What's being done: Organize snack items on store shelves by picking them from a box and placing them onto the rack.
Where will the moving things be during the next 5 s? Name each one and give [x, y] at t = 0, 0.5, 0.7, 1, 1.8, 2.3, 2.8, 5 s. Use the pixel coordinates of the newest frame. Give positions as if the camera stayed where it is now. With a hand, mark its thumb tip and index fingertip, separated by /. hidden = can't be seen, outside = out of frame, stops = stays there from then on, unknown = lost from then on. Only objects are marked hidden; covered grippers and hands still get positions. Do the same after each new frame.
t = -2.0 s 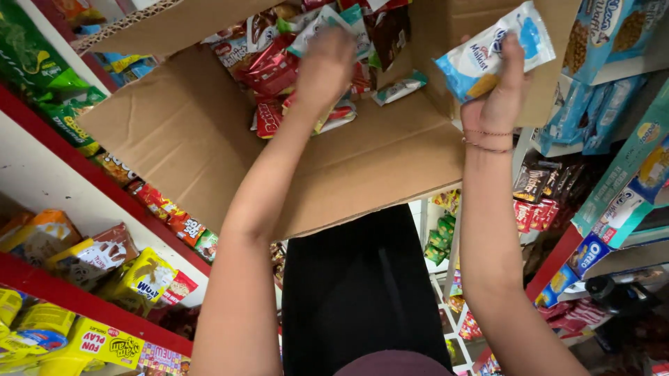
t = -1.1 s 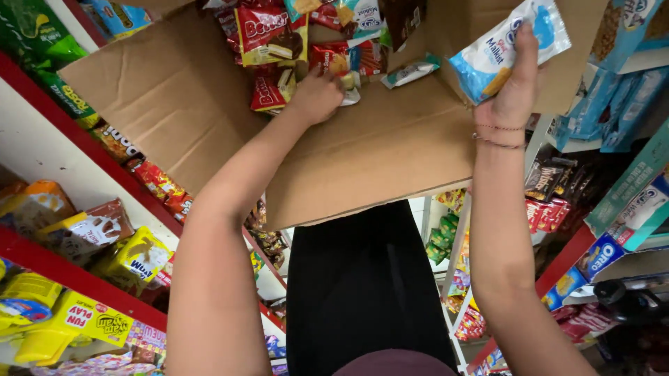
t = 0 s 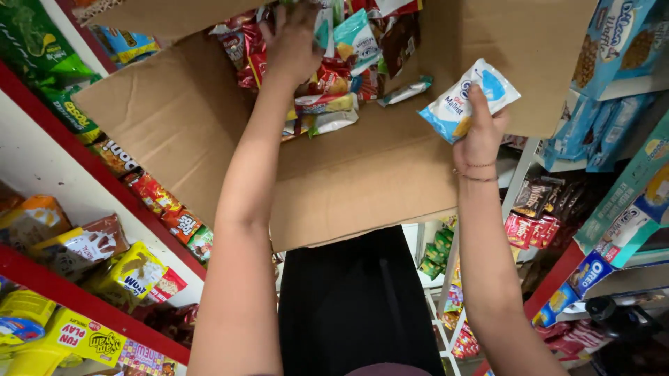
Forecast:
blue and white Malkist packet: [468, 100] [477, 127] [468, 163] [460, 190] [469, 175] [541, 340] outside outside
teal and white Malkist packet: [356, 42] [356, 42] [356, 42] [402, 81] [450, 134] [484, 222] outside outside
teal and white Malkist packet: [406, 91] [406, 91] [406, 91] [406, 91] [406, 94] [398, 327] outside outside
left hand: [315, 45]/[317, 8] [320, 71]/[314, 28] [345, 52]/[339, 41] [383, 82]/[379, 74] [382, 100]/[384, 93] [394, 285]/[396, 275] outside outside
right hand: [476, 86]/[483, 74] [495, 106]/[488, 90] [481, 132]/[472, 115] [470, 143]/[467, 122] [485, 137]/[479, 126] [548, 243]/[519, 212] outside outside

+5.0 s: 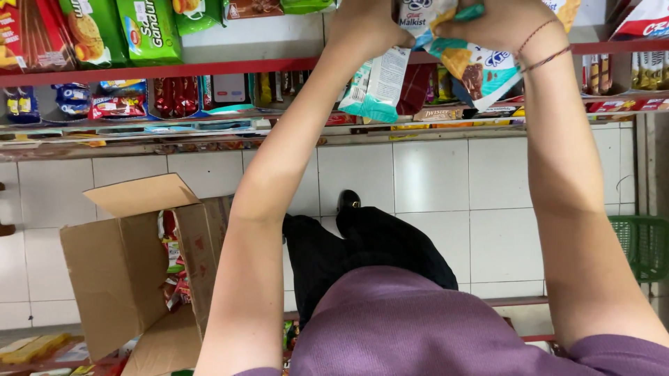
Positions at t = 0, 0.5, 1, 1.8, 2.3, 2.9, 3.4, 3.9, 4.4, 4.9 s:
blue and white Malkist packet: [423, 17] [420, 30] [420, 30] [420, 30] [420, 30] [420, 30] [420, 30] [420, 30] [420, 30] hidden
teal and white Malkist packet: [481, 71] [441, 100] [391, 137] [388, 193] [381, 181] [396, 205] [398, 158] [416, 110] [362, 141] [365, 43]
teal and white Malkist packet: [376, 84] [360, 65] [347, 87] [319, 134] [318, 82] [359, 30] [370, 28] [359, 38] [359, 38] hidden
left hand: [410, 46]/[393, 12] [395, 11]/[372, 9] unknown

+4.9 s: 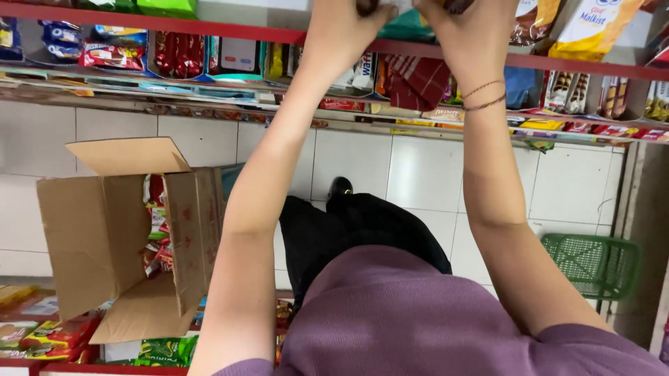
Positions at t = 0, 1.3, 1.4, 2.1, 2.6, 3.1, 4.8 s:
teal and white Malkist packet: [406, 19] [390, 33] stops
green and white Malkist packet: hidden hidden hidden [108, 248] [157, 220] hidden [175, 105]
green and white Malkist packet: hidden hidden hidden [100, 215] [141, 197] [109, 214] hidden
right hand: [423, 5]/outside [455, 28]/outside [451, 29]/[476, 2] [149, 225]/[131, 224] [157, 194]/[152, 196] [127, 209]/[112, 207] unknown

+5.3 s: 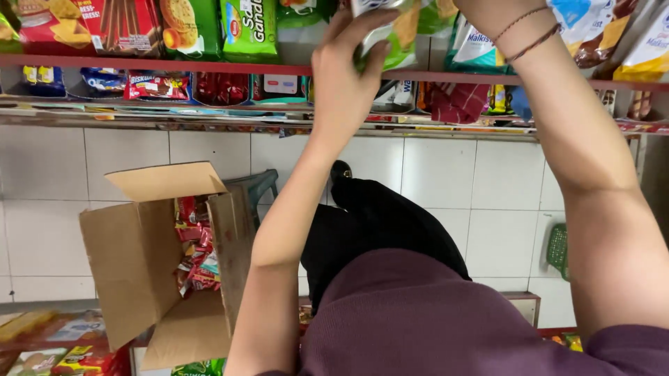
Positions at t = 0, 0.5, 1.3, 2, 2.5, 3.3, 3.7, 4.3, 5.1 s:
green and white Malkist packet: [389, 31] [418, 18] [418, 19] hidden hidden hidden hidden hidden hidden
teal and white Malkist packet: [209, 264] [209, 264] [209, 264] [209, 264] [209, 264] [196, 258] [163, 235] [169, 180] [182, 203]
left hand: [383, 41]/[388, 8] [386, 32]/[391, 11] [397, 30]/[395, 5] [342, 167]/[338, 149] [208, 307]/[197, 308] [209, 265]/[206, 263] [218, 262]/[212, 258] [228, 212]/[227, 213] [114, 288]/[103, 286]

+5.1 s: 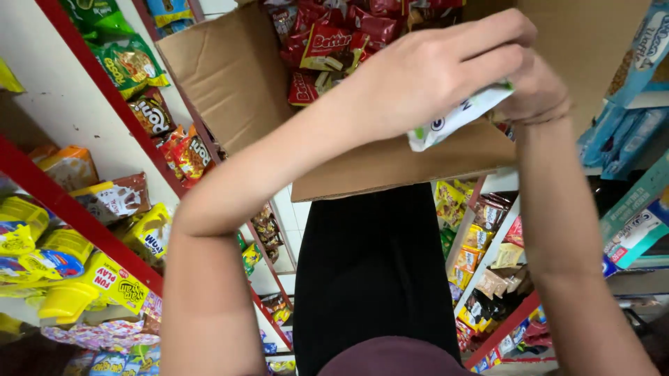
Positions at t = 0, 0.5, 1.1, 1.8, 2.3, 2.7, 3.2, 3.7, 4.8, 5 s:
teal and white Malkist packet: [551, 110] [520, 129] [533, 169] [525, 341] outside outside outside outside outside outside
green and white Malkist packet: [460, 115] [528, 86] [557, 128] [617, 369] outside outside outside outside outside outside
green and white Malkist packet: [369, 101] [372, 102] [409, 89] outside outside outside outside outside stops
left hand: [482, 83]/[505, 67] [356, 96]/[370, 79] [380, 112]/[382, 99] [525, 361]/[538, 334] outside outside outside unknown
right hand: [469, 95]/[470, 87] [561, 96]/[532, 107] [546, 152]/[529, 146] [555, 321]/[534, 297] outside outside outside outside outside outside

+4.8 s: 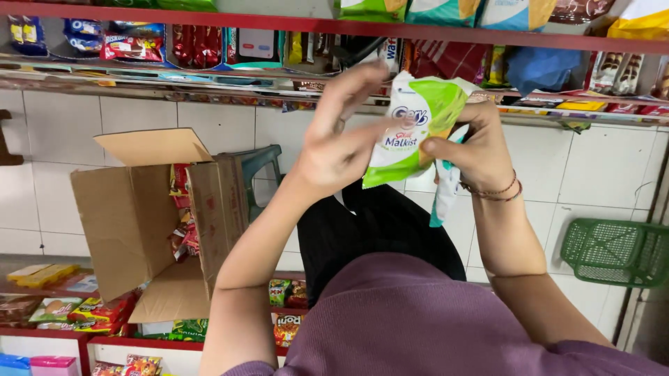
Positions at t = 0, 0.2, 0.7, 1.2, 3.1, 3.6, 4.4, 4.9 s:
teal and white Malkist packet: [447, 183] [432, 128] [443, 75] [451, 36] outside hidden hidden hidden
green and white Malkist packet: [413, 127] [417, 66] [398, 28] [386, 5] [386, 5] hidden hidden hidden
left hand: [378, 128]/[406, 120] [385, 90]/[370, 48] unknown
right hand: [423, 146]/[424, 138] [420, 83]/[432, 62] unknown

